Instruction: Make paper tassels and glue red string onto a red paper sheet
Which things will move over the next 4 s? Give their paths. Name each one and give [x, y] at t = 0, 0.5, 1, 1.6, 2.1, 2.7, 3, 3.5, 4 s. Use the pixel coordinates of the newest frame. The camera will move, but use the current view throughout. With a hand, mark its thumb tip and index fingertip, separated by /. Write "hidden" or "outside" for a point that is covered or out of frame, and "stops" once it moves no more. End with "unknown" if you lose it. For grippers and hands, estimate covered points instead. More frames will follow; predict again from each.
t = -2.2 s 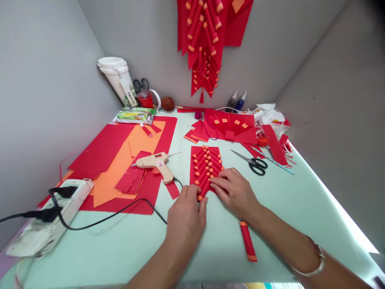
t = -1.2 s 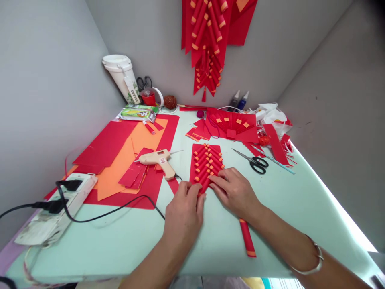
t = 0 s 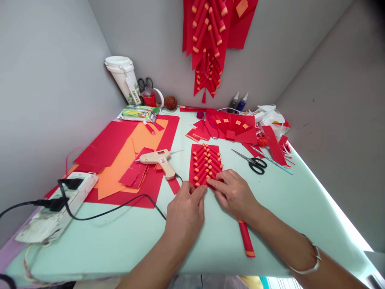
red paper tube with orange ends: [246, 238] [246, 238] [246, 238] [246, 231] [208, 216] [128, 192] [112, 189] [113, 183] [135, 189]
cream hot glue gun: [159, 159] [159, 159] [159, 159] [159, 159] [159, 159] [159, 159] [156, 162] [154, 157] [159, 151]
left hand: [200, 194]/[205, 188] [200, 196]/[205, 188] [202, 197]/[205, 187] [191, 208]/[189, 193] [209, 233]/[207, 220] [132, 201]/[127, 197] [111, 200]/[110, 196] [109, 192]/[113, 186] [129, 196]/[134, 196]
right hand: [216, 186]/[207, 182] [216, 186]/[207, 183] [229, 173]/[220, 167] [243, 231]/[242, 213] [211, 207]/[204, 194] [171, 172]/[174, 167] [157, 175]/[164, 180] [155, 170]/[163, 169] [160, 159]/[163, 164]

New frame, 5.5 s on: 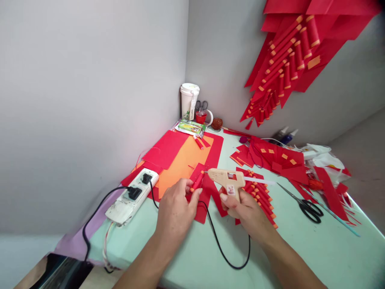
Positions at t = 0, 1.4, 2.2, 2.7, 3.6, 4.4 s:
red paper tube with orange ends: [197, 182] [196, 183] [196, 183] [188, 177] [192, 176] [280, 243]
cream hot glue gun: [227, 180] [225, 183] [226, 182] [218, 173] [210, 173] [211, 171]
left hand: [196, 189]/[192, 188] [195, 190]/[191, 188] [193, 189]/[191, 188] [187, 184]/[184, 182] [191, 186]/[187, 180] [276, 257]/[268, 253]
right hand: [222, 196]/[230, 205] [218, 201]/[230, 207] [219, 199]/[229, 207] [218, 177]/[217, 192] [212, 185]/[216, 185] [285, 247]/[275, 243]

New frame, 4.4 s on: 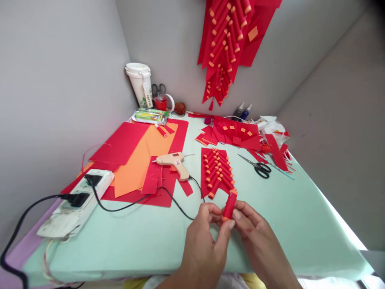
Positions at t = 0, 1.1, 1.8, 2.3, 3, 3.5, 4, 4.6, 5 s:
red paper tube with orange ends: [230, 206] [229, 187] [230, 189] [226, 187] [222, 185] [220, 184] [223, 184] [226, 186] [227, 187]
red paper sheet with rows of paper tubes: [217, 170] [217, 170] [217, 170] [217, 170] [213, 166] stops
left hand: [227, 219]/[222, 218] [219, 204]/[221, 192] [217, 205]/[220, 191] [216, 205]/[220, 192] [218, 206]/[219, 191] [219, 196]/[218, 186] [215, 189]/[219, 185] [212, 189]/[221, 181] [213, 189]/[221, 181]
right hand: [233, 208]/[228, 208] [234, 190]/[233, 187] [233, 191]/[230, 188] [231, 191]/[227, 187] [230, 190]/[225, 185] [229, 190]/[224, 186] [230, 187]/[223, 181] [229, 183]/[222, 180] [229, 183]/[221, 180]

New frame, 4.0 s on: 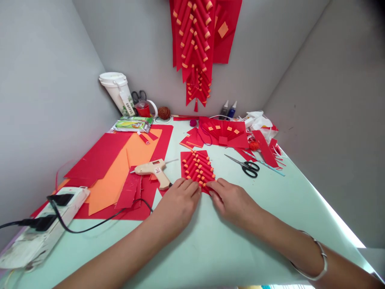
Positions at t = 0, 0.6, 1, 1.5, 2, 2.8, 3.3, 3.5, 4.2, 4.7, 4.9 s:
red paper tube with orange ends: [209, 189] [212, 192] [213, 193] [214, 193] [214, 192] [213, 192] [213, 194] [213, 194] [213, 194] [213, 198] [216, 202]
red paper sheet with rows of paper tubes: [197, 169] [198, 170] [198, 170] [198, 170] [198, 170] [198, 170] [198, 170] [198, 170] [198, 172] [201, 173] [206, 173]
left hand: [197, 198]/[202, 193] [195, 198]/[204, 187] [195, 198]/[204, 188] [195, 198]/[205, 189] [196, 197]/[205, 188] [196, 196]/[205, 188] [202, 197]/[206, 189] [202, 197]/[205, 190] [196, 202]/[196, 204] [194, 205]/[195, 208] [193, 189]/[191, 177]
right hand: [213, 193]/[207, 188] [212, 190]/[205, 187] [212, 190]/[205, 187] [214, 192]/[207, 192] [214, 190]/[207, 190] [214, 192]/[207, 193] [219, 178]/[215, 178] [219, 175]/[216, 172] [202, 148]/[204, 147] [203, 148]/[202, 148] [211, 144]/[209, 149]

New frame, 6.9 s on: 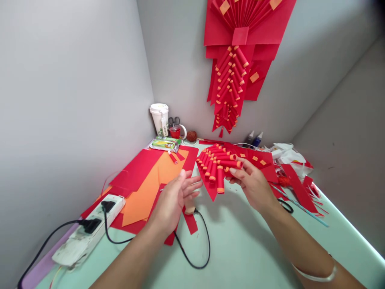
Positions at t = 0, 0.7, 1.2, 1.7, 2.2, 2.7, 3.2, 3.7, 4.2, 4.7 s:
red paper tube with orange ends: [229, 164] [223, 179] [222, 182] [222, 187] [233, 225] [230, 231] [235, 228] [234, 231] [241, 228] [242, 219]
red paper sheet with rows of paper tubes: [217, 164] [203, 166] [200, 167] [203, 171] [220, 187] [217, 192] [225, 187] [223, 191] [228, 188] [230, 184]
left hand: [186, 170]/[194, 172] [208, 185]/[203, 175] [208, 186]/[200, 174] [208, 190]/[202, 178] [219, 206]/[215, 193] [214, 196]/[213, 191] [201, 183]/[199, 183] [202, 186]/[202, 195] [195, 181]/[198, 199] [169, 174]/[178, 183]
right hand: [231, 168]/[231, 160] [221, 180]/[221, 170] [218, 185]/[220, 171] [215, 187]/[219, 170] [233, 171]/[231, 162] [228, 178]/[227, 166] [235, 173]/[236, 163] [233, 176]/[235, 167] [240, 170]/[242, 159] [238, 167]/[246, 159]

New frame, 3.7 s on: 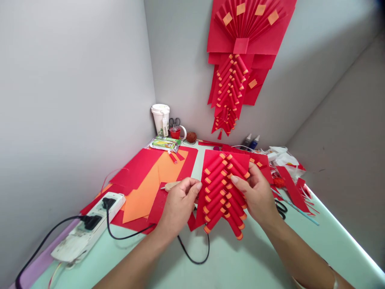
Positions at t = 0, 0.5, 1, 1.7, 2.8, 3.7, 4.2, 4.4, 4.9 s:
red paper tube with orange ends: [234, 226] [240, 224] [240, 216] [242, 211] [240, 225] [218, 196] stops
red paper sheet with rows of paper tubes: [224, 188] [228, 186] [229, 183] [232, 179] [225, 187] [196, 175] stops
left hand: [203, 184]/[203, 193] [198, 179]/[199, 196] [174, 170]/[182, 179] [186, 173]/[186, 177] [217, 191]/[218, 184] [197, 176]/[194, 168] stops
right hand: [233, 174]/[234, 166] [239, 168]/[241, 159] [237, 166]/[244, 160] [241, 165]/[242, 159] [235, 171]/[234, 163] [211, 199]/[215, 170] stops

